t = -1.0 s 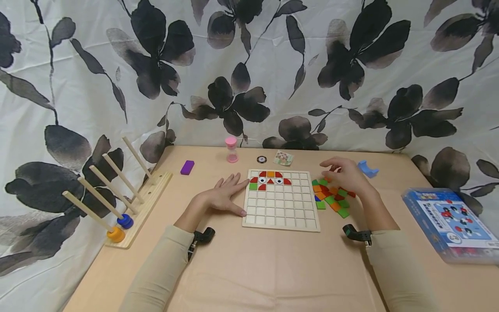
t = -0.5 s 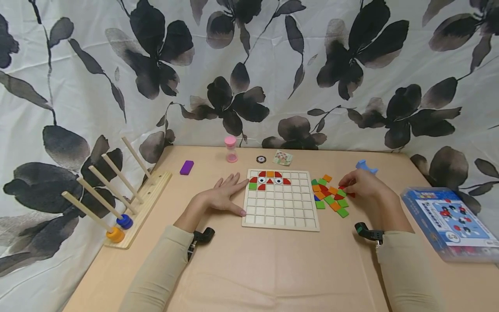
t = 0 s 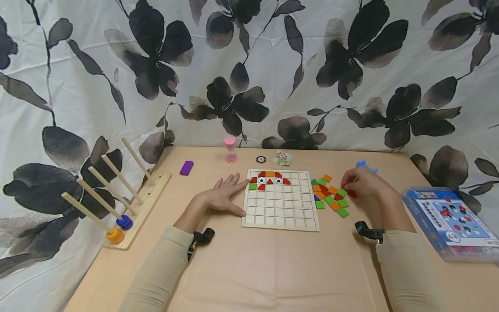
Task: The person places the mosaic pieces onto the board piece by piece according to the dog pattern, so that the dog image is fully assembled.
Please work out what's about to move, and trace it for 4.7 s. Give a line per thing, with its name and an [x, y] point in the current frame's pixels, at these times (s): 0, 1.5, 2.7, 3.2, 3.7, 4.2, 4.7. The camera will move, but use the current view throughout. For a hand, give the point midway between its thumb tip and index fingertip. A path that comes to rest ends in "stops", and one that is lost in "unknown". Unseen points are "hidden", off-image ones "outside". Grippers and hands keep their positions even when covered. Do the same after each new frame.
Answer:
red quarter-circle tile: [345, 187] [276, 186] stops
green square tile: [342, 192] [342, 192] [339, 188] [337, 182] [301, 173] [286, 183] [285, 188]
right hand: [343, 186] [274, 186] [338, 188] [336, 181] [300, 172] [285, 183] [284, 186]

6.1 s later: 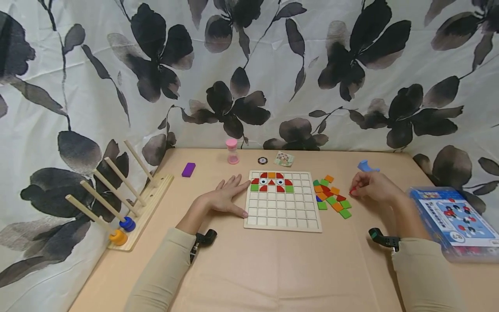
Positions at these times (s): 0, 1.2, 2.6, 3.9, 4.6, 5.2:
red quarter-circle tile: [353, 192] [254, 193] stops
red quarter-circle tile: [325, 190] [325, 190] [325, 190] [302, 176] [262, 190] [262, 194]
right hand: [351, 190] [252, 194] [318, 179] [300, 176] [260, 192] [260, 196]

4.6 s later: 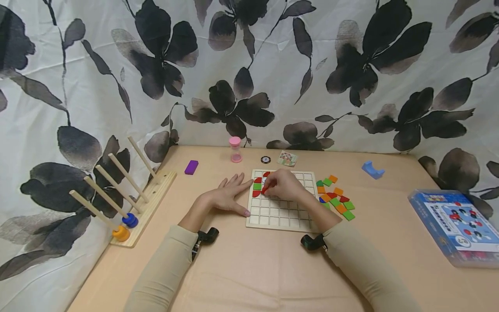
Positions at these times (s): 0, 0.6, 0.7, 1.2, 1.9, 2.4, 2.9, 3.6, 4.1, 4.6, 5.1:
orange square tile: [333, 179] [333, 179] [333, 179] [333, 179] [333, 179] [333, 180] [319, 174] [276, 195] stops
right hand: [263, 192] [263, 196] [263, 197] [284, 186] [331, 179] [332, 180] [317, 176] [274, 197] [274, 199] [310, 181] [329, 194]

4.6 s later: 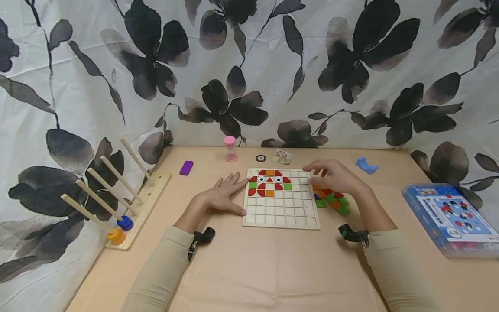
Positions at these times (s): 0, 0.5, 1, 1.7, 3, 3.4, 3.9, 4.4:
red quarter-circle tile: [327, 192] [327, 192] [327, 187] [293, 183] [279, 193] stops
right hand: [304, 178] [324, 190] [326, 184] [293, 181] [278, 191] [306, 180] [334, 191] [337, 195]

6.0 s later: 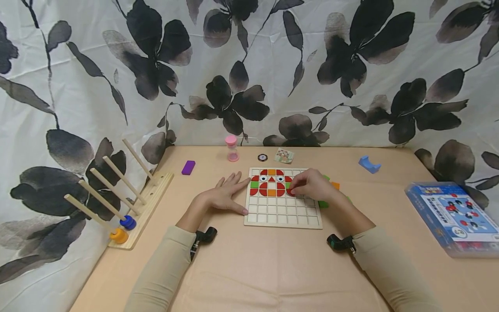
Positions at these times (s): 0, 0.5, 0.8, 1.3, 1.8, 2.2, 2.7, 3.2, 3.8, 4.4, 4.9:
green square tile: [346, 212] [346, 212] [346, 212] [346, 212] [346, 212] [345, 213] [345, 210] [320, 194] [272, 197] [270, 202] [269, 202]
right hand: [290, 191] [289, 194] [289, 195] [307, 186] [346, 207] [346, 212] [345, 210] [322, 193] [274, 196] [269, 201] [271, 199]

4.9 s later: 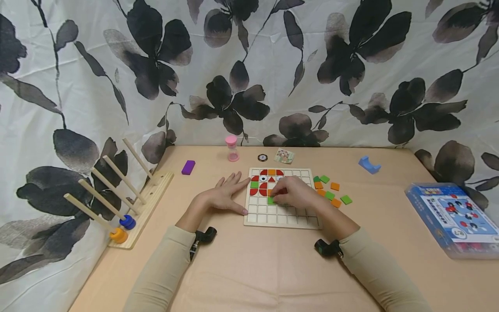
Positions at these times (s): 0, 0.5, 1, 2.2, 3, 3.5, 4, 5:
orange square tile: [334, 186] [334, 186] [334, 186] [287, 193] [280, 202] stops
orange square tile: [336, 203] [336, 203] [336, 203] [336, 203] [336, 203] [336, 203] [336, 203] [325, 192]
right hand: [272, 197] [313, 176] [333, 185] [286, 192] [278, 202] [299, 190] [330, 195] [325, 191]

